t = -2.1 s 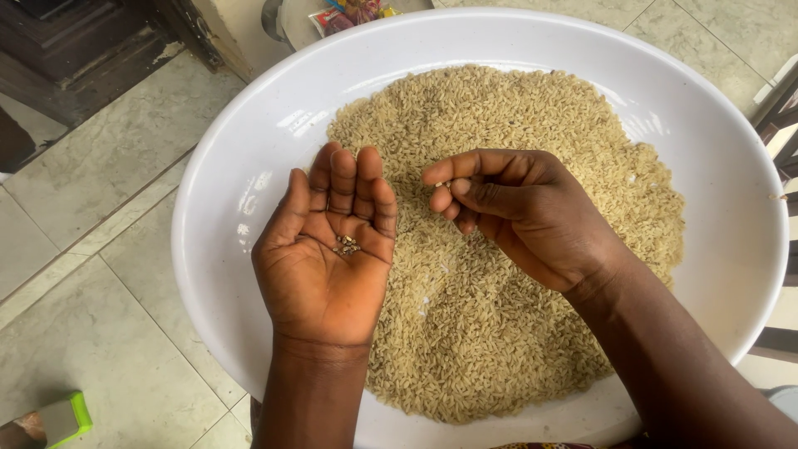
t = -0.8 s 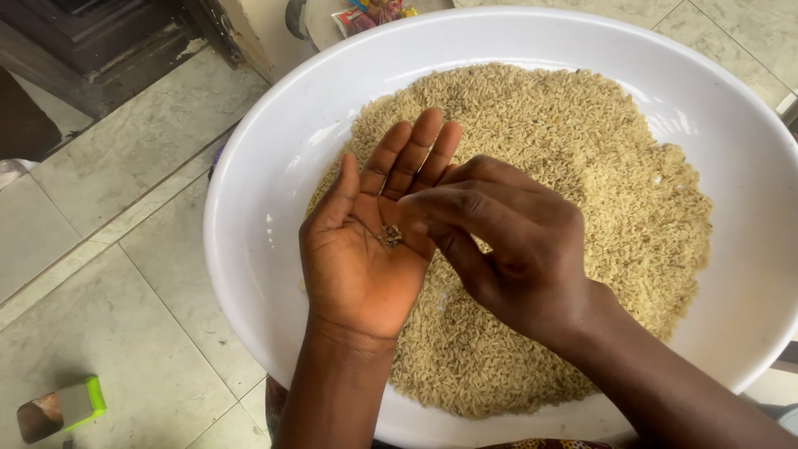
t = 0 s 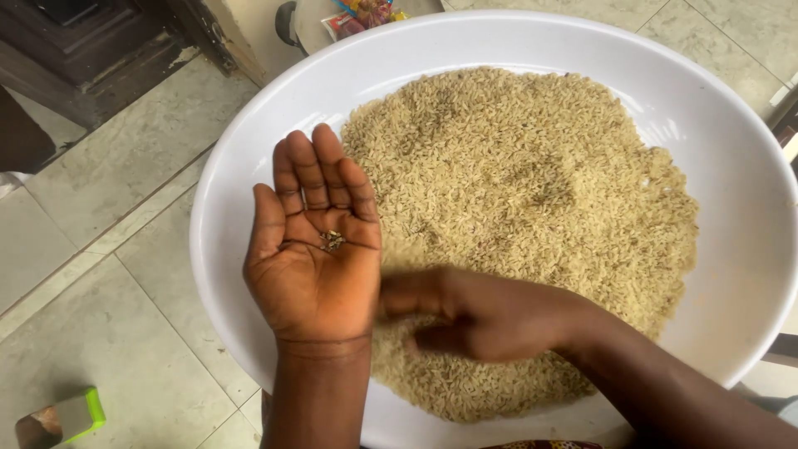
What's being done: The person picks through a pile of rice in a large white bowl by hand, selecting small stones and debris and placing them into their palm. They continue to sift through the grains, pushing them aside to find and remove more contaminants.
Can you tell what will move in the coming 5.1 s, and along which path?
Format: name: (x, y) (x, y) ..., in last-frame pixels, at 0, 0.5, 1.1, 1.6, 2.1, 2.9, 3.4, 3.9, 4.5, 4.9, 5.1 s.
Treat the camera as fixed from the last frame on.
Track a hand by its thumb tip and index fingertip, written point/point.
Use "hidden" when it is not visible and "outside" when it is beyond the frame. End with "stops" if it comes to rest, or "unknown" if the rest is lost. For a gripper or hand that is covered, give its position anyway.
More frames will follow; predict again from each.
small stones and debris: (330, 239) (331, 239) (336, 238) (337, 241) (340, 240) (379, 239) (353, 245) stops
left hand: (253, 182)/(278, 143) (252, 183)/(277, 145) (259, 181)/(285, 147) (263, 182)/(292, 149) (267, 180)/(296, 148) (320, 161)/(379, 123) (291, 180)/(329, 142) stops
right hand: (406, 355)/(356, 332) (533, 174)/(537, 104) (483, 192)/(475, 187) (498, 179)/(488, 171) (444, 223)/(441, 210) (444, 197)/(448, 202) (544, 159)/(521, 120) (538, 185)/(505, 180) (536, 185)/(481, 181) (546, 187)/(490, 197) (544, 186)/(491, 195)

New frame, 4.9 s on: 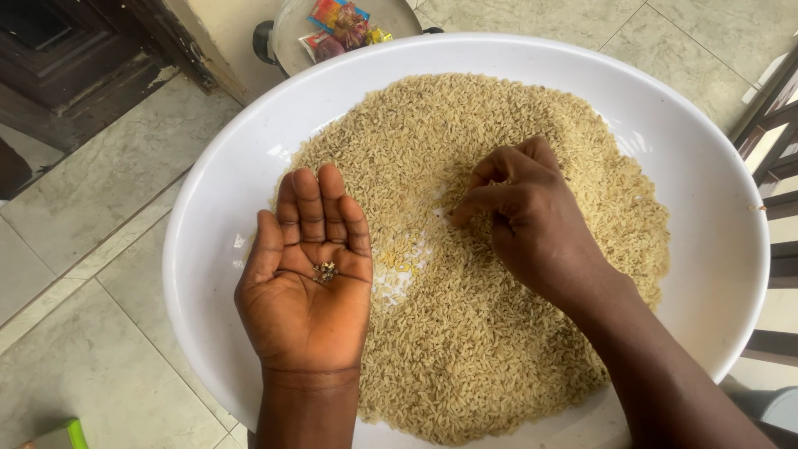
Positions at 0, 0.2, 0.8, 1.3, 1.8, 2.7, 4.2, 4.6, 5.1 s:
right hand: (511, 200)/(458, 213) (509, 200)/(458, 212) (485, 210)/(422, 218) (498, 193)/(458, 201) (448, 223)/(448, 211) (446, 225)/(448, 214) (464, 312)/(441, 318) (487, 182)/(459, 164) (499, 174)/(483, 166)

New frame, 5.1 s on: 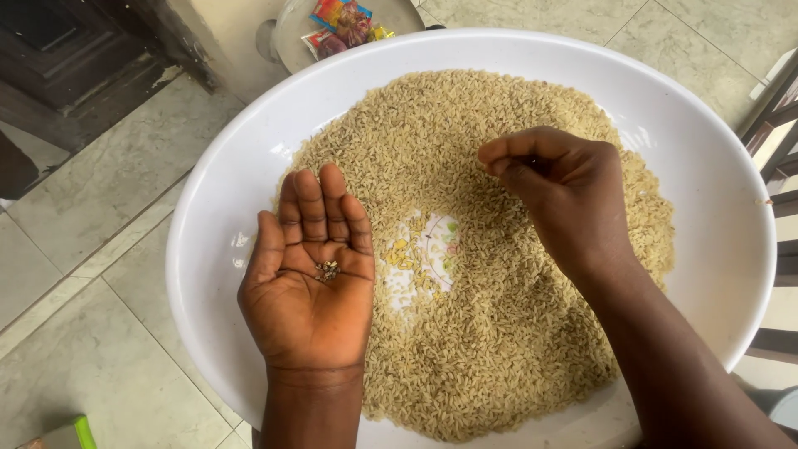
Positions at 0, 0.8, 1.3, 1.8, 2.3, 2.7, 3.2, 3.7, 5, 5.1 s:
small stones and debris: (328, 269) (327, 268) (329, 271) (333, 269) (344, 268) (337, 268) (324, 268) stops
left hand: (262, 212)/(292, 179) (262, 212)/(294, 182) (268, 211)/(299, 184) (272, 207)/(304, 181) (286, 203)/(327, 172) (275, 208)/(309, 175) (255, 217)/(281, 184) (253, 216)/(281, 184) (259, 215)/(289, 184) (259, 215)/(288, 183)
right hand: (500, 169)/(484, 160) (434, 227)/(430, 220) (422, 231)/(416, 217) (416, 224)/(411, 212) (392, 229)/(397, 227) (395, 238)/(396, 235) (424, 251)/(386, 271) (401, 290)/(398, 278) (415, 281)/(411, 273) (412, 283)/(409, 274)

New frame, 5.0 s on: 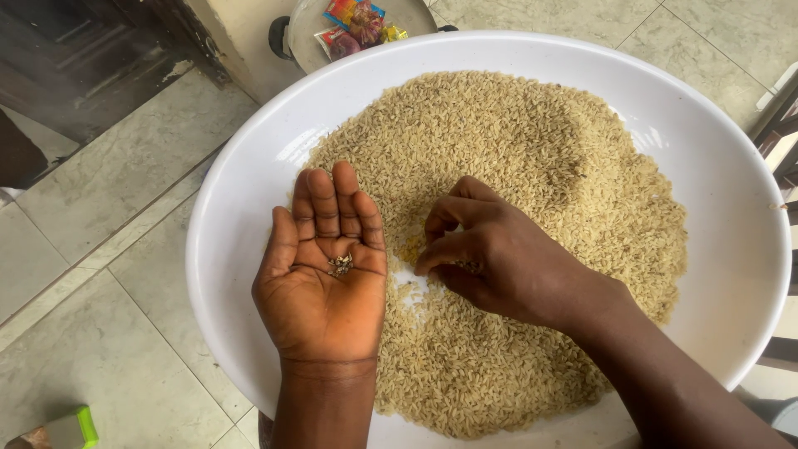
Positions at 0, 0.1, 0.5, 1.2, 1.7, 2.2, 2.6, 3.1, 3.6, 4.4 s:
small stones and debris: (342, 264) (341, 266) (346, 265) (348, 264) (347, 264) (347, 265) (345, 266) (345, 267) (349, 264) (378, 262)
left hand: (277, 209)/(307, 178) (276, 209)/(306, 178) (280, 208)/(310, 178) (284, 205)/(316, 178) (284, 205)/(317, 179) (284, 204)/(316, 178) (285, 205)/(316, 179) (286, 203)/(316, 179) (287, 205)/(317, 181) (312, 181)/(396, 146)
right hand: (428, 279)/(425, 271) (425, 281)/(423, 272) (416, 274)/(424, 271) (437, 271)/(424, 276) (438, 273)/(434, 265) (432, 295)/(434, 281) (422, 301)/(426, 289) (424, 300)/(422, 289) (439, 247)/(449, 250) (443, 216)/(442, 215)

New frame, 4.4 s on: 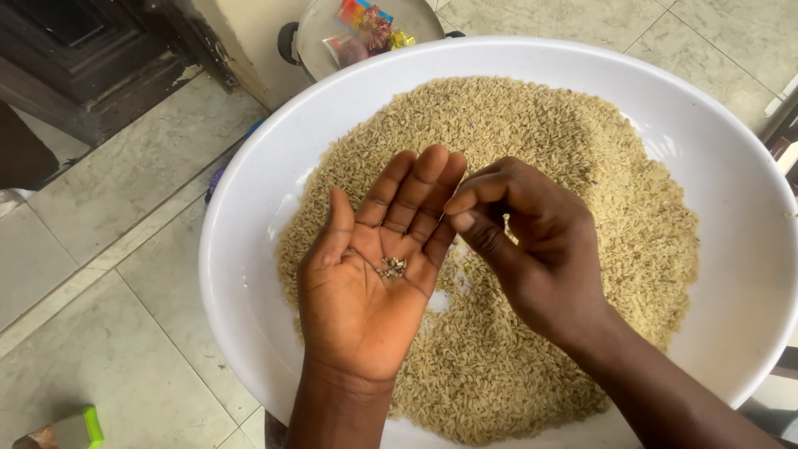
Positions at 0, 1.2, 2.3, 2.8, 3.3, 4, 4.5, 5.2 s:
small stones and debris: (393, 267) (373, 267) (367, 266) (353, 275) stops
left hand: (329, 186)/(412, 152) (313, 199)/(366, 166) (312, 201)/(352, 169) (297, 213)/(326, 180) stops
right hand: (457, 222)/(457, 221) (430, 250)/(436, 248) (481, 247)/(465, 244) (508, 220)/(484, 210) (545, 179)/(523, 170) (470, 280)/(438, 274) (543, 183)/(521, 173) (501, 256)/(478, 259)

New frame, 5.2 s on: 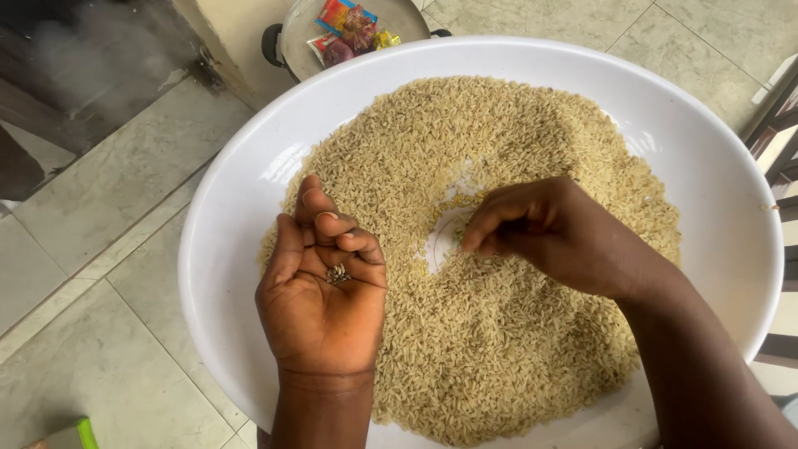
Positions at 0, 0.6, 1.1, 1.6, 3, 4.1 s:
left hand: (279, 217)/(309, 181) (283, 218)/(311, 182) (284, 217)/(313, 183) (285, 216)/(316, 181) (289, 215)/(321, 184) (296, 215)/(326, 186)
right hand: (486, 253)/(463, 256) (492, 224)/(463, 204) (500, 208)/(485, 204) (490, 291)/(471, 300) (473, 251)/(454, 237) (481, 350)/(459, 358)

